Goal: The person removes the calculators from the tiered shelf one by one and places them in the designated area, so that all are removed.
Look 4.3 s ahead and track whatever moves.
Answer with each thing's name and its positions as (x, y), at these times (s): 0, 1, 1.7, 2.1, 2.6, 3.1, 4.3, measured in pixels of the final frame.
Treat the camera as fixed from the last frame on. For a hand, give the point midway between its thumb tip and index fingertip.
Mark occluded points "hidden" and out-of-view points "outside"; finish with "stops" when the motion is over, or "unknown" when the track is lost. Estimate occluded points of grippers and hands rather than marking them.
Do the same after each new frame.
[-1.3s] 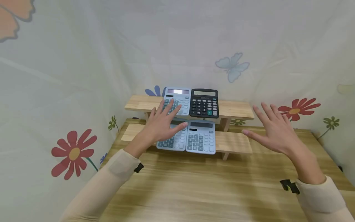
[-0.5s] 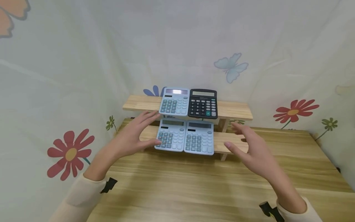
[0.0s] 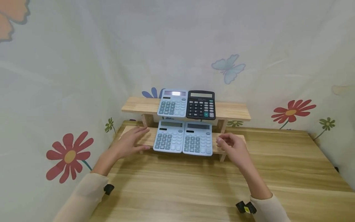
light blue calculator: (197, 139) (197, 139) (198, 139) (199, 141) (199, 143) (199, 143) (199, 148)
right hand: (213, 137) (200, 156) (200, 155) (202, 158) (203, 155) (202, 152) (197, 156)

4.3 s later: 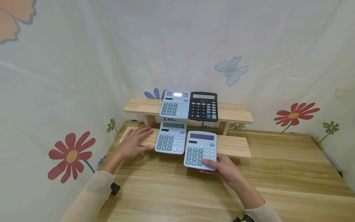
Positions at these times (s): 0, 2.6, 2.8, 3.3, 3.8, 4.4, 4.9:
light blue calculator: (201, 150) (271, 131) (269, 134) (264, 139) stops
right hand: (198, 157) (268, 135) (266, 137) (262, 141) (270, 142) stops

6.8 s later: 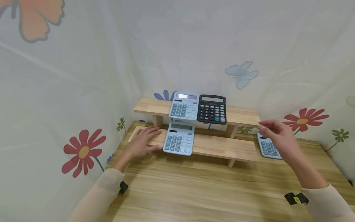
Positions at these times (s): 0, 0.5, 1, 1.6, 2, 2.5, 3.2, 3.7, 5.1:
light blue calculator: (179, 138) (179, 138) (179, 138) (179, 138) (179, 138) (179, 138) (179, 139) (180, 140) (183, 147)
right hand: (254, 125) (239, 130) (225, 137) (209, 144) (198, 148) (190, 154) (184, 155) (185, 157) (190, 160)

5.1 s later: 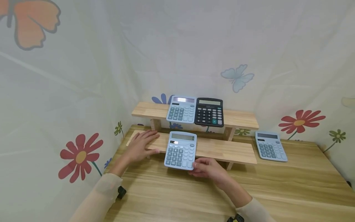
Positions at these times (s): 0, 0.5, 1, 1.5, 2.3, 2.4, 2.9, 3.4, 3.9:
light blue calculator: (181, 150) (180, 150) (181, 152) (184, 155) (184, 156) (184, 156) (183, 157) (190, 153) (209, 146)
right hand: (188, 163) (186, 158) (186, 158) (185, 158) (185, 159) (185, 159) (185, 160) (192, 157) (210, 149)

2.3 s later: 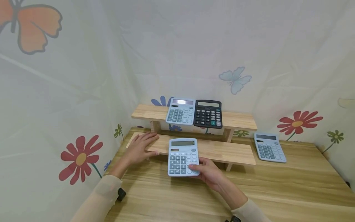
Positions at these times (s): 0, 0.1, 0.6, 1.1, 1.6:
light blue calculator: (184, 157) (184, 157) (183, 159) (190, 155) (208, 147)
right hand: (184, 161) (184, 161) (184, 162) (192, 158) (210, 150)

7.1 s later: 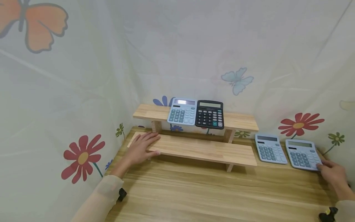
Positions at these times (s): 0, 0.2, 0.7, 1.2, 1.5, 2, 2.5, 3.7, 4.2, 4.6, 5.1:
right hand: (316, 162) (314, 162) (311, 161) (311, 163) (311, 163) (311, 164) (311, 163) (311, 166) (310, 165) (310, 164) (302, 167)

